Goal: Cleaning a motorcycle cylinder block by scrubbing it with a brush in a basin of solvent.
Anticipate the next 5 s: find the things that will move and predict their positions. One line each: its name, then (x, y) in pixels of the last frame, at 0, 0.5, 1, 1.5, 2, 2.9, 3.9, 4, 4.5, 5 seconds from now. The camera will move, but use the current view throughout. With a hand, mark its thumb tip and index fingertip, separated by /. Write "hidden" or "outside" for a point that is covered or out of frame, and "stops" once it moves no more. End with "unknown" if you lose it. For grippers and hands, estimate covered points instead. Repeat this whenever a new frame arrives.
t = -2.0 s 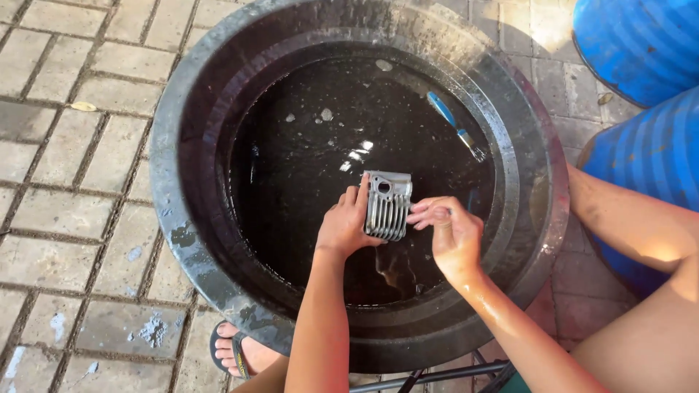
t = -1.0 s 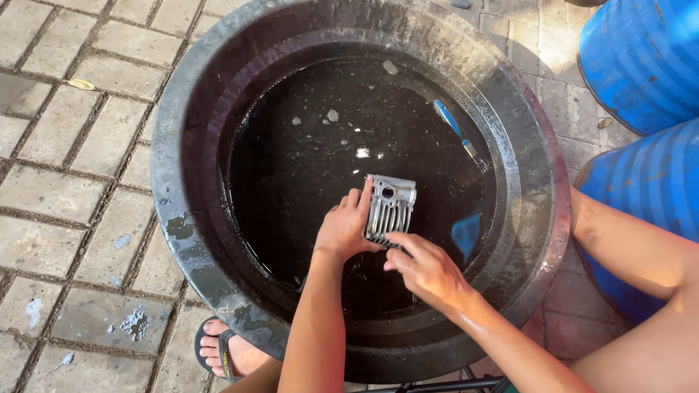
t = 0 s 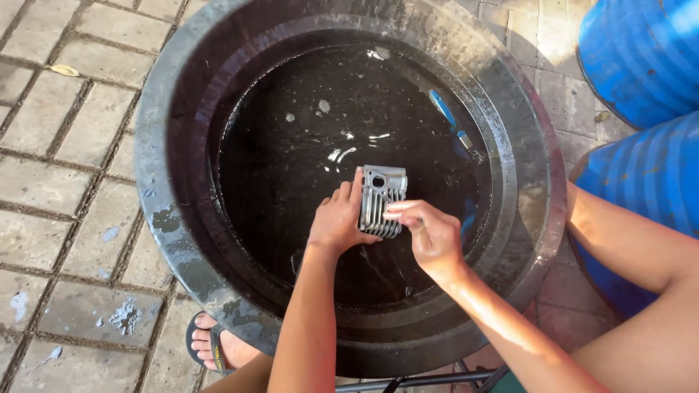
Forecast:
thin metal scraper: (395, 212) (391, 220) (471, 217) (425, 237) (417, 223) (416, 245) (404, 247) (404, 246) (401, 250) (383, 245)
right hand: (403, 221)/(398, 226) (390, 220)/(393, 230) (463, 207)/(453, 217) (446, 221)/(433, 234) (428, 235)/(419, 240) (437, 252)/(423, 260) (405, 271)/(398, 263) (403, 271)/(397, 265) (392, 273)/(394, 267) (362, 272)/(368, 268)

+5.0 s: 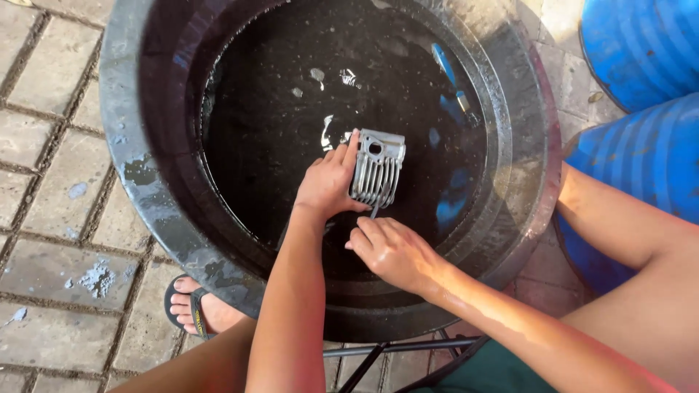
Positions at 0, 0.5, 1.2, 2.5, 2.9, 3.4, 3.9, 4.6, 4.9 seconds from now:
finned metal cylinder block: (377, 168) (377, 167) (376, 165) (368, 168) (363, 169) (359, 172) (372, 167) stops
blue-handled paintbrush: (453, 81) (453, 81) (453, 81) (453, 81) (453, 81) (453, 81) (434, 145) (410, 205) (417, 185)
thin metal scraper: (375, 212) (405, 201) hidden hidden hidden hidden hidden hidden hidden
left hand: (365, 213)/(355, 133) (366, 212)/(354, 134) (362, 211)/(352, 130) (368, 208)/(349, 133) (365, 209)/(344, 133) (363, 212)/(340, 137) (367, 208)/(352, 129) stops
right hand: (352, 238)/(357, 235) (413, 202)/(403, 212) (404, 206)/(396, 219) (403, 121)/(408, 134) (385, 165)/(381, 166) (424, 98)/(419, 94) (428, 149)/(434, 162) (393, 198)/(397, 197) (396, 173)/(399, 178)

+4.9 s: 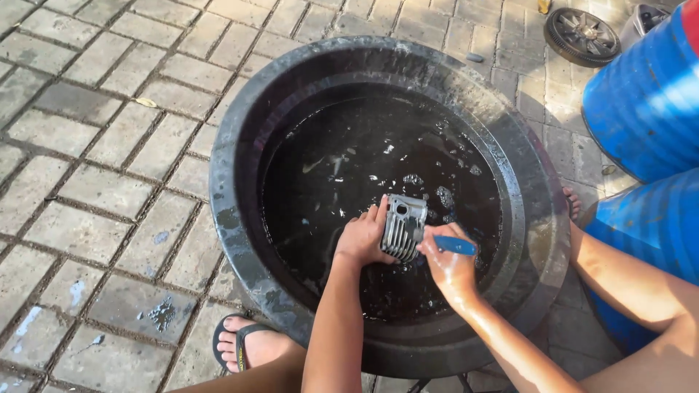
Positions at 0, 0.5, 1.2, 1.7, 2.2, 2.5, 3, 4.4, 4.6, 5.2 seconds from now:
blue-handled paintbrush: (439, 242) (471, 239) (429, 239) (417, 247) (448, 253) (444, 209) (437, 215) (487, 228) (464, 206) (475, 201)
left hand: (392, 265)/(385, 197) (403, 263)/(384, 197) (409, 260)/(385, 197) (404, 259)/(384, 198) (410, 253)/(387, 195) (410, 256)/(388, 196) (410, 257)/(388, 197) (415, 271)/(396, 218) (421, 268)/(393, 216) (412, 211)/(389, 213)
right hand: (421, 232)/(423, 236) (462, 240)/(461, 250) (408, 232)/(408, 230) (402, 241)/(404, 248) (438, 265)/(437, 273) (424, 206)/(418, 203) (422, 212)/(417, 210) (472, 229)/(464, 236) (448, 201)/(438, 198) (461, 197)/(454, 192)

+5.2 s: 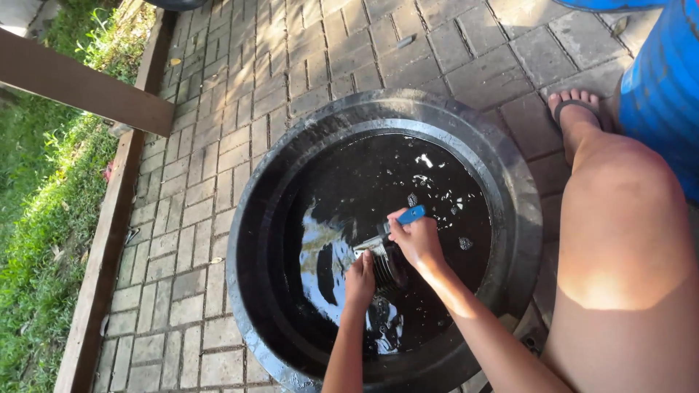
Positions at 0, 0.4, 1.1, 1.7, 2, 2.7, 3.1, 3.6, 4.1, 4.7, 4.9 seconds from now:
finned metal cylinder block: (380, 262) (378, 262) (377, 259) (369, 260) (367, 256) (371, 261) (369, 257) (372, 261) stops
blue-handled paintbrush: (400, 221) (405, 220) (424, 232) (391, 239) (385, 254) (415, 261) (386, 264) (414, 260) (408, 267) (421, 243) (395, 233)
left hand: (372, 251)/(370, 254) (372, 253)/(376, 257) (393, 266)/(374, 266) (351, 251)/(347, 255) (348, 255)/(356, 260) (349, 253)/(356, 261) (348, 256)/(351, 254) (353, 252)/(357, 260) (351, 252)/(355, 259) (347, 257)/(353, 266) (358, 252)/(357, 260)
right hand: (391, 222)/(387, 219) (396, 221)/(393, 219) (430, 241)/(432, 237) (376, 246)/(374, 247) (374, 263)/(373, 266) (422, 272)/(427, 272) (376, 275)/(371, 273) (414, 262)/(414, 266) (403, 276)/(402, 277) (406, 247)/(408, 247) (382, 233)/(380, 226)

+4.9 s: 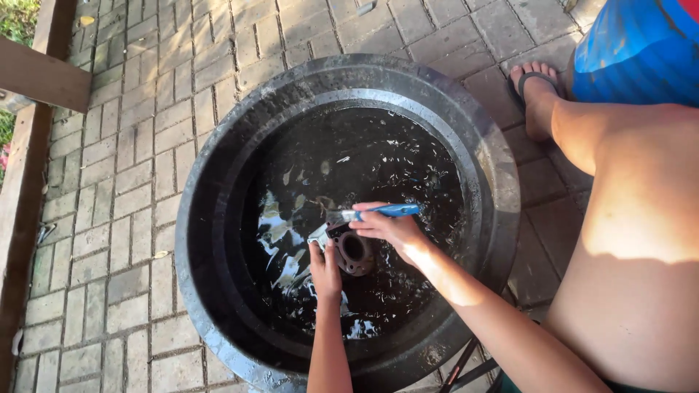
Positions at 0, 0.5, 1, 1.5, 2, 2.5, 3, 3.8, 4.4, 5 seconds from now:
finned metal cylinder block: (345, 248) (347, 247) (345, 244) (344, 243) (347, 245) (347, 245) (334, 251) (331, 254) (327, 253) (327, 248)
blue-handled paintbrush: (371, 213) (371, 228) (374, 223) (367, 241) (381, 231) (383, 228) (390, 231) (381, 219) (360, 251) (397, 228)
left hand: (330, 236)/(328, 245) (337, 238)/(329, 247) (327, 240)/(328, 249) (335, 239)/(332, 251) (329, 243)/(328, 250) (330, 241)/(330, 248) (324, 246)/(305, 247) (301, 242)/(304, 247) (296, 242)/(304, 247) (322, 238)/(316, 257)
right hand: (358, 213)/(354, 206) (373, 229)/(361, 222) (362, 225)/(359, 227) (362, 240)/(354, 245) (390, 236)/(393, 236) (373, 240)/(375, 244) (392, 242)/(399, 243) (374, 222)/(385, 234) (350, 259)/(349, 265) (396, 230)/(398, 240)

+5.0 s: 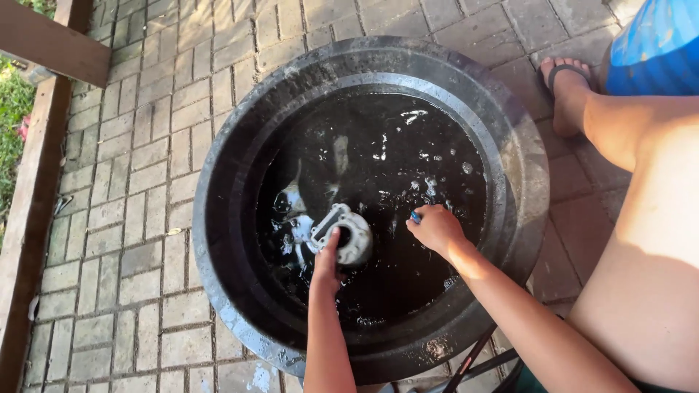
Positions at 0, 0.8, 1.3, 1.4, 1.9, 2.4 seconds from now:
finned metal cylinder block: (343, 235) (303, 227) (342, 230) (349, 233) (364, 239) (349, 215)
blue-handled paintbrush: (416, 217) (383, 209) (403, 196) (393, 202) (421, 177) (439, 179)
left hand: (339, 224)/(331, 243) (298, 227)/(328, 220) (326, 232)/(340, 230) (333, 238)/(343, 229) (349, 245)/(360, 235) (354, 224)/(328, 211)
right hand: (416, 219)/(416, 229) (372, 205)/(368, 220) (386, 187)/(374, 193) (380, 192)/(375, 207) (422, 163)/(416, 183) (418, 179)/(417, 191)

